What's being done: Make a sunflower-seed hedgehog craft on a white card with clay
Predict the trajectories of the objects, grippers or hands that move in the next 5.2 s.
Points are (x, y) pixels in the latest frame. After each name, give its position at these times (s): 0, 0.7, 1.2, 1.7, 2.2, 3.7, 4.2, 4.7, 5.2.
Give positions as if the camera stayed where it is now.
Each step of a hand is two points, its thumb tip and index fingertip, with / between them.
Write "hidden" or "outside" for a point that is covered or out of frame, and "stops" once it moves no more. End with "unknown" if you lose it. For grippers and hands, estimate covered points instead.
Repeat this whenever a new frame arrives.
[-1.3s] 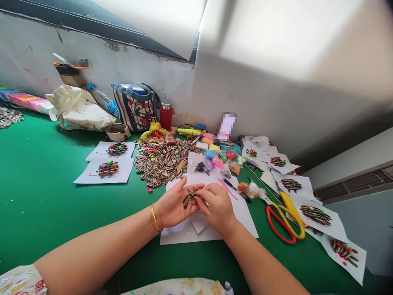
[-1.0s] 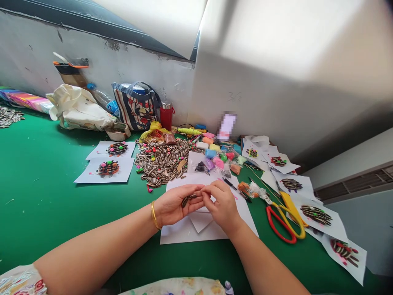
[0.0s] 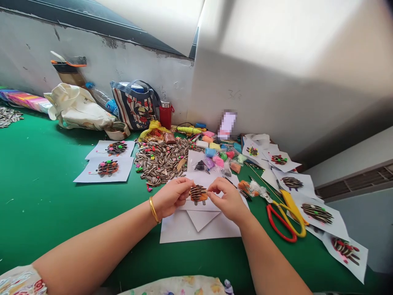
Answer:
left hand: (196, 182)/(191, 187) (194, 179)/(190, 183) (194, 179)/(190, 183) (193, 179)/(190, 183) (193, 179)/(190, 183) (187, 174)/(202, 181) (195, 183)/(202, 186) (205, 191)/(203, 191) (203, 188)/(199, 192)
right hand: (209, 192)/(209, 195) (207, 194)/(206, 197) (206, 195)/(206, 197) (206, 195)/(206, 197) (206, 196)/(203, 198) (192, 203)/(189, 190) (205, 193)/(199, 192) (203, 192)/(207, 188) (208, 191)/(205, 194)

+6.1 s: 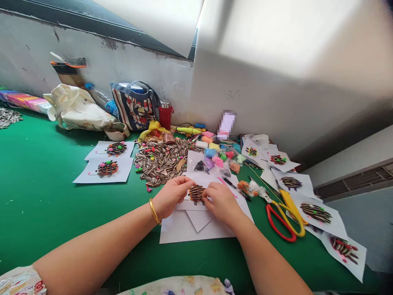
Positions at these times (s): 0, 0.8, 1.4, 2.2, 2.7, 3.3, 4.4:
handful of sunflower seeds: hidden hidden (187, 193) (178, 184) stops
striped sunflower seed: hidden hidden (192, 196) (208, 191) (204, 190) stops
left hand: (198, 182)/(193, 187) (193, 180)/(193, 183) (181, 170)/(199, 176) (173, 168)/(184, 171) (175, 169)/(184, 172) (176, 170)/(186, 173) (177, 170)/(187, 173)
right hand: (206, 197)/(205, 199) (205, 197)/(203, 199) (197, 200)/(193, 192) (213, 191)/(209, 193) (210, 191)/(204, 193) stops

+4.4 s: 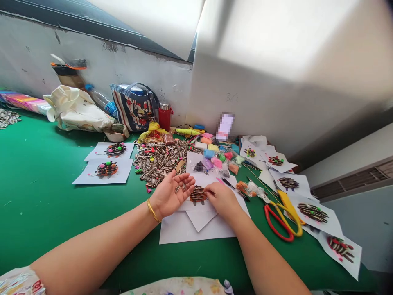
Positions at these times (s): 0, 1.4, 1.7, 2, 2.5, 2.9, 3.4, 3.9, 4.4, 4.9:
striped sunflower seed: hidden hidden hidden hidden hidden hidden (207, 186) (207, 196) stops
left hand: (176, 171)/(187, 174) (175, 169)/(187, 172) (175, 170)/(188, 172) (175, 170)/(188, 172) (180, 172)/(194, 176) (185, 174)/(204, 182) (172, 162)/(189, 164) (165, 160)/(178, 162) stops
right hand: (208, 191)/(204, 194) (210, 193)/(207, 196) (209, 193)/(206, 196) (208, 193)/(206, 196) (196, 198)/(193, 195) (192, 199)/(188, 200) (213, 187)/(207, 186) (213, 196)/(209, 197) stops

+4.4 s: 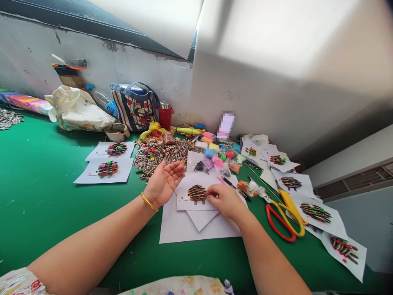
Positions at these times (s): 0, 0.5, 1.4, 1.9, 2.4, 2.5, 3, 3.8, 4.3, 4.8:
handful of sunflower seeds: hidden hidden hidden hidden hidden hidden (157, 157) (174, 177) (180, 186) (183, 190)
left hand: (165, 160)/(179, 162) (166, 161)/(178, 163) (168, 163)/(180, 165) (173, 160)/(176, 161) (172, 159)/(170, 158) (171, 156)/(168, 157) (160, 147)/(161, 148) (177, 167)/(181, 164) (185, 175)/(193, 172) (189, 179)/(198, 177)
right hand: (211, 196)/(206, 197) (211, 196)/(206, 196) (210, 196)/(205, 199) (214, 191)/(212, 192) (216, 186)/(213, 189) (215, 186)/(212, 189) (216, 185)/(212, 187) (213, 184)/(211, 185) (211, 185)/(207, 179) (209, 185)/(205, 185)

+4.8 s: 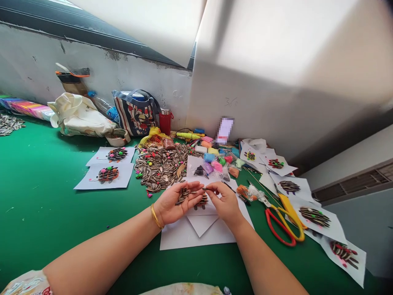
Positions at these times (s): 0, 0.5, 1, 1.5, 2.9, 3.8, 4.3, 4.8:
handful of sunflower seeds: (184, 195) (174, 185) (173, 184) (173, 184) (183, 194) (176, 188) (173, 186) (173, 187)
striped sunflower seed: hidden hidden hidden hidden (195, 192) (215, 185) (213, 198) (209, 190)
left hand: (190, 184)/(198, 183) (178, 176)/(183, 172) (176, 176)/(178, 172) (176, 176)/(179, 173) (185, 179)/(197, 178) (177, 173)/(188, 171) (173, 173)/(183, 170) (174, 174)/(183, 171)
right hand: (209, 190)/(206, 190) (213, 189)/(211, 191) (212, 191)/(209, 194) (211, 193)/(208, 196) (200, 196)/(195, 192) (218, 188)/(213, 183) (216, 196)/(212, 198) (214, 190)/(211, 192)

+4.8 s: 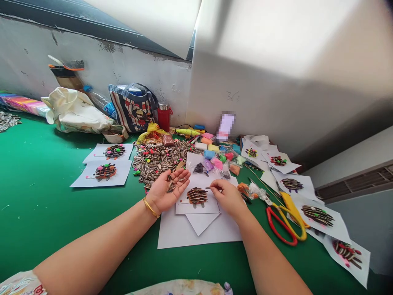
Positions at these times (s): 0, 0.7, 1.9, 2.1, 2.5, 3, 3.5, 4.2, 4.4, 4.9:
handful of sunflower seeds: (171, 184) (171, 185) (172, 185) (171, 185) (171, 185) (172, 186) (181, 197) (177, 192) (173, 187) (173, 187)
striped sunflower seed: hidden hidden hidden hidden hidden hidden (184, 193) (212, 186) (211, 194) (208, 193)
right hand: (214, 188)/(210, 190) (208, 187)/(201, 186) (208, 189)/(200, 188) (208, 189)/(200, 188) (208, 189)/(200, 188) (209, 188)/(202, 186) (189, 195)/(184, 195) (215, 188)/(208, 186) (216, 194)/(212, 195) (213, 194)/(209, 196)

